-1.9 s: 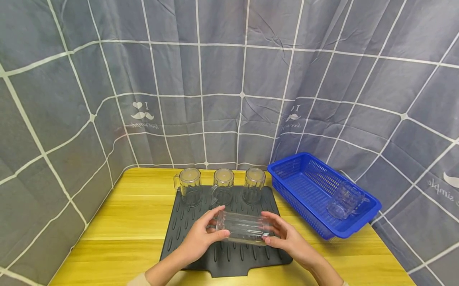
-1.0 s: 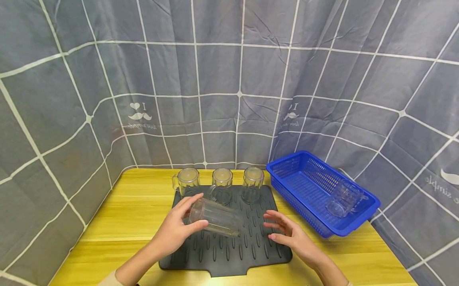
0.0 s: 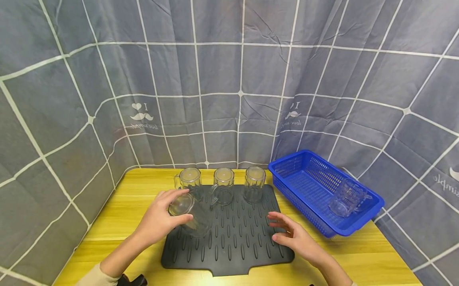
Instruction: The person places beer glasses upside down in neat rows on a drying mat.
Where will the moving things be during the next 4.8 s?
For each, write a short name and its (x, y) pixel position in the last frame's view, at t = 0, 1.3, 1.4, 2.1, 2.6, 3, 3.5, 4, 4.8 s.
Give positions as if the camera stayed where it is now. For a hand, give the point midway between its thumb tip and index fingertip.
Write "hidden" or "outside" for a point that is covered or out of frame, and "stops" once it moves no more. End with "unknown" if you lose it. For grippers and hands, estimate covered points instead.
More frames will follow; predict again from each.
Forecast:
clear glass beer mug: (191, 214) (183, 217) (183, 217) (184, 218) (184, 218) (184, 218) (185, 218) (177, 217) (177, 217)
left hand: (189, 203) (185, 205) (186, 205) (189, 206) (190, 206) (191, 203) (193, 201) (206, 206) (227, 218)

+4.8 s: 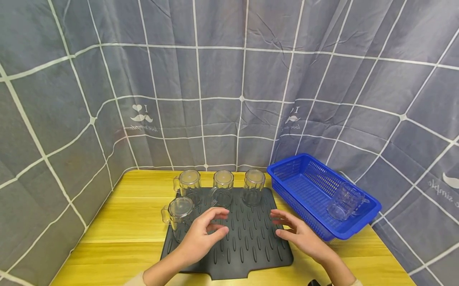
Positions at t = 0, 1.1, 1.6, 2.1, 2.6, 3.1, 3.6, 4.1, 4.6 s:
left hand: (228, 221) (229, 230) (230, 234) (231, 237) (232, 237) (230, 238) stops
right hand: (272, 220) (292, 201) (307, 189) (323, 178) (331, 174) (336, 176) (339, 182) (341, 184) (343, 189)

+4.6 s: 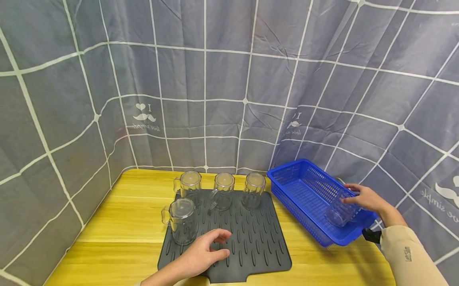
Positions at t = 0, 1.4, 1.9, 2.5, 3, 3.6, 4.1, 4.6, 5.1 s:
clear glass beer mug: (342, 208) (339, 206) (331, 196) (320, 187) (312, 189) (304, 195) (295, 203) (283, 212) (273, 218)
left hand: (230, 243) (233, 247) (233, 247) (233, 248) (235, 249) (236, 249) (237, 248) (239, 245) (238, 237)
right hand: (342, 194) (341, 193) (336, 183) (329, 176) (326, 178) (320, 186) (313, 193) (301, 201) (291, 209)

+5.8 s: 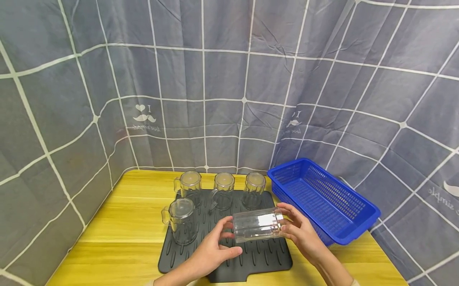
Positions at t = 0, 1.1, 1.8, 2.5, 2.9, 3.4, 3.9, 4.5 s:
clear glass beer mug: (257, 225) (248, 226) (245, 223) (241, 221) (238, 218) (236, 216) (231, 220) (228, 222)
left hand: (235, 230) (228, 223) (226, 217) (229, 212) (228, 207) (231, 207) (234, 209) (234, 213)
right hand: (276, 216) (266, 218) (262, 218) (257, 222) stops

